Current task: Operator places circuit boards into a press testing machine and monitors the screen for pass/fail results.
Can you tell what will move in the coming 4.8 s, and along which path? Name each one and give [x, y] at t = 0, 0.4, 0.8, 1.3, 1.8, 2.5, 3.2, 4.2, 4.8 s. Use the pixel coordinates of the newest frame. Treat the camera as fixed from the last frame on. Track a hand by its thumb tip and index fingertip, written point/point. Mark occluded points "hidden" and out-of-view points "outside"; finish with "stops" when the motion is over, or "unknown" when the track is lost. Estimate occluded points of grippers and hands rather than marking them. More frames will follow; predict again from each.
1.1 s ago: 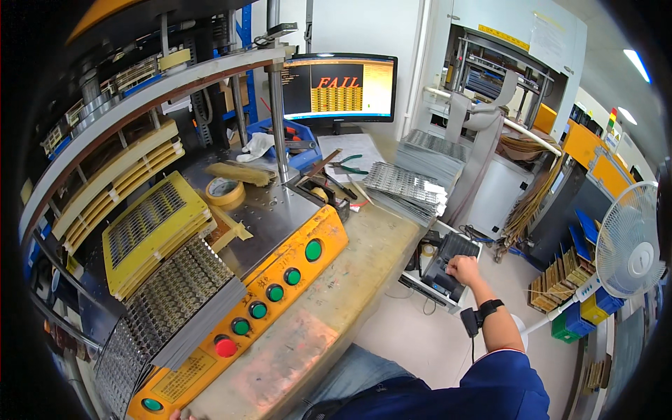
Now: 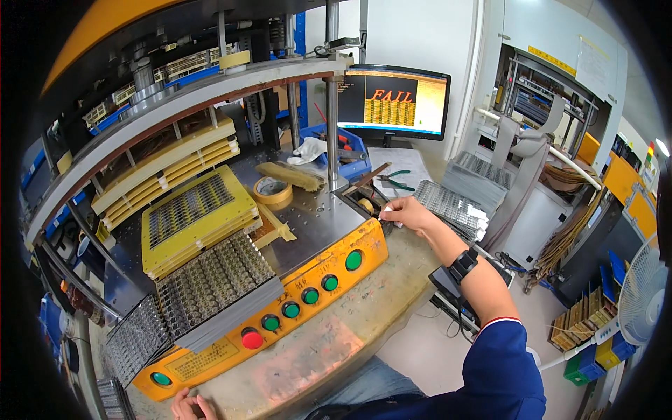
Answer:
perforated circuit board panel: [189, 207] [189, 207] [189, 207] [188, 198] [221, 303] [225, 299] [379, 191] [449, 208] [449, 208]
small white paper label: [386, 210] [395, 218] [400, 225] [408, 238] [329, 238] [249, 265] hidden [466, 207] [466, 207]
left hand: [201, 395]/[196, 397] [188, 399]/[182, 399] [158, 307]/[153, 300] [158, 230]/[155, 211] [201, 358]/[194, 331] [204, 354]/[195, 328] [208, 411]/[206, 395] [238, 402]/[231, 405] [240, 398]/[232, 402]
right hand: [378, 214]/[382, 218] [390, 220]/[392, 222] [394, 227]/[396, 228] [406, 237]/[408, 239] [311, 234]/[314, 244] [239, 272]/[241, 255] [420, 211]/[404, 194] [311, 257]/[301, 232] [265, 293]/[245, 275]

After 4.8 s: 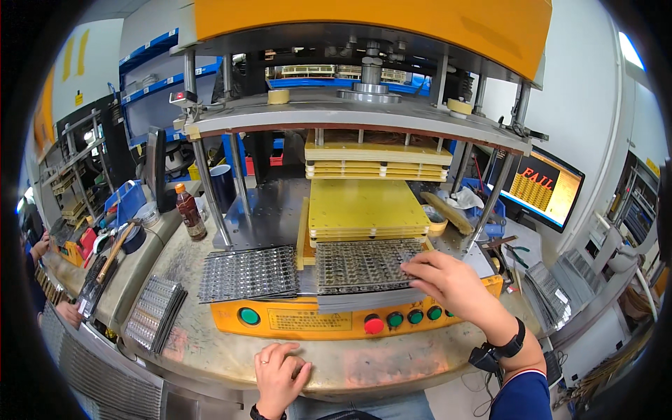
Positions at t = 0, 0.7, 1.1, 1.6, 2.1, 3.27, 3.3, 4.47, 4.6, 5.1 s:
perforated circuit board panel: [371, 265] [364, 195] [364, 196] [365, 197] [366, 198] hidden hidden hidden hidden hidden
left hand: [308, 367]/[300, 367] [304, 366]/[302, 364] [305, 366]/[303, 363] [305, 367]/[302, 364] [302, 364]/[300, 361] [270, 347]/[259, 342] [269, 347]/[258, 341] [276, 351]/[266, 354] [274, 352]/[264, 353] [276, 347]/[268, 341]
right hand: [412, 293]/[405, 272] [393, 209]/[390, 195] [393, 211]/[390, 196] [391, 212]/[389, 201] [391, 237]/[388, 216] [367, 311]/[367, 284] [367, 311]/[368, 284] [370, 315]/[370, 286] [373, 317]/[372, 286] [452, 333]/[454, 316]

